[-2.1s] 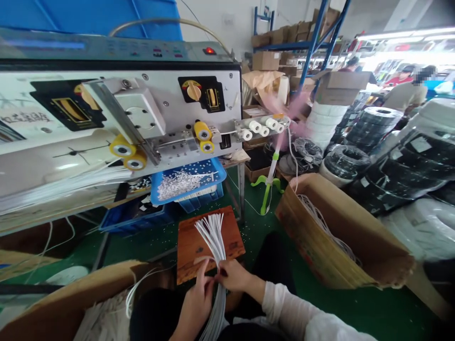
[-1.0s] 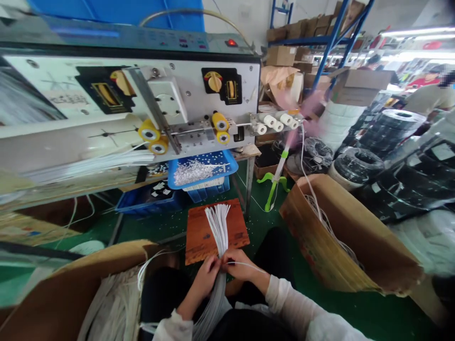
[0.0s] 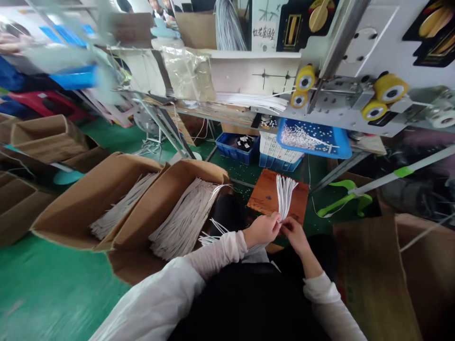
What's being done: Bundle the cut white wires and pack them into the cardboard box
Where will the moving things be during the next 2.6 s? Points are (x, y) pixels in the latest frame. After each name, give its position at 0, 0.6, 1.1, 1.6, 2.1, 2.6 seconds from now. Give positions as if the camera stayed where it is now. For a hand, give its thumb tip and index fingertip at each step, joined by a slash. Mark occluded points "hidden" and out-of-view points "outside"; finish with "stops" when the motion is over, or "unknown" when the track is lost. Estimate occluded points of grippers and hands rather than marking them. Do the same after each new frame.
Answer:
tied bundle of white wires: (276, 227) (276, 231) (269, 237) (273, 234) (217, 205) (166, 197)
left hand: (279, 225)/(280, 221) (278, 223)/(280, 225) (271, 217)/(276, 222) (278, 254)/(270, 249) (187, 254)/(189, 247) (137, 230)/(136, 228)
right hand: (278, 224)/(280, 226) (284, 223)/(280, 222) (284, 229)/(285, 232) (279, 206)/(279, 207) (233, 172)/(237, 173) unknown

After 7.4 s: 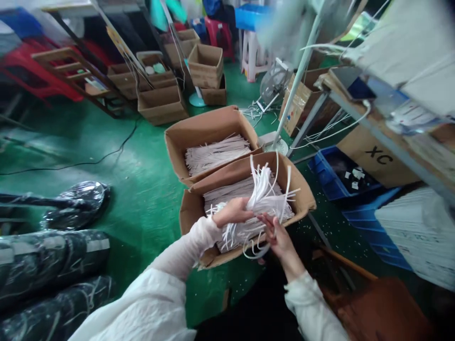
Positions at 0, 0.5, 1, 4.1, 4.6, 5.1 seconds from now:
thick bundle of white wires: (252, 204) (278, 240) (259, 200) hidden hidden hidden
left hand: (251, 215)/(254, 212) (250, 273)/(257, 261) (224, 222)/(227, 217) unknown
right hand: (277, 218)/(267, 220) (289, 220)/(290, 219) (289, 196)/(292, 203) unknown

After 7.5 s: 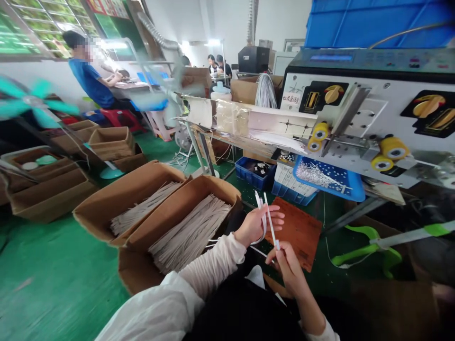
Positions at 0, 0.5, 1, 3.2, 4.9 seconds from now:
small bunch of white wires: (262, 227) (282, 239) (254, 234) (278, 239) hidden
large bundle of cut white wires: (281, 143) (281, 143) (281, 143) hidden (380, 323)
left hand: (269, 204)/(278, 212) (294, 222)/(294, 232) (264, 211)/(269, 212) (296, 225)/(299, 230) unknown
right hand: (277, 251)/(270, 255) (298, 234)/(297, 240) (288, 165)/(289, 162) unknown

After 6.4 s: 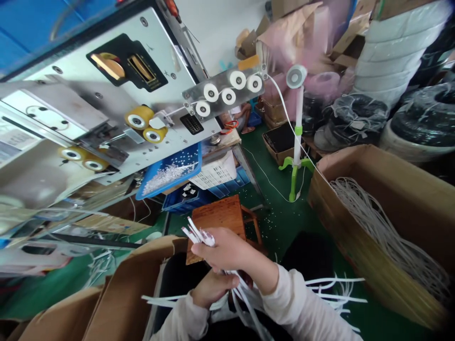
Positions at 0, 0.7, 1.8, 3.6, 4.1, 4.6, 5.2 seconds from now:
large bundle of cut white wires: (238, 289) (231, 297) (219, 290) (57, 271) outside (174, 320) (154, 331)
left hand: (238, 279)/(247, 278) (232, 286)/(238, 288) (214, 253)/(220, 268) outside unknown
right hand: (195, 250)/(203, 256) (193, 246)/(191, 220) (210, 262)/(215, 215) (212, 227)/(212, 227) (213, 269)/(218, 272) unknown

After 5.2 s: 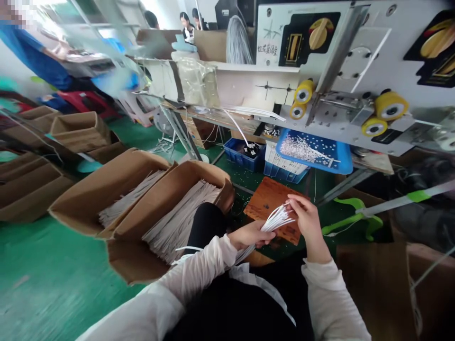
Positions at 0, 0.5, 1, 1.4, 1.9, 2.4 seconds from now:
large bundle of cut white wires: (245, 250) (228, 239) (204, 228) (207, 233) (201, 232) (178, 228)
few cut white wire strands: (259, 113) (259, 113) (259, 113) (259, 113) (259, 116) (232, 166)
left hand: (279, 236)/(277, 237) (250, 206)/(250, 210) (232, 200)/(241, 202) (217, 201)/(226, 198) (213, 200)/(219, 205) (188, 196)/(196, 204)
right hand: (290, 200)/(288, 195) (276, 206)/(283, 202) (256, 200)/(259, 193) (238, 136)/(238, 140) (273, 108)/(272, 119) (234, 196)/(237, 200)

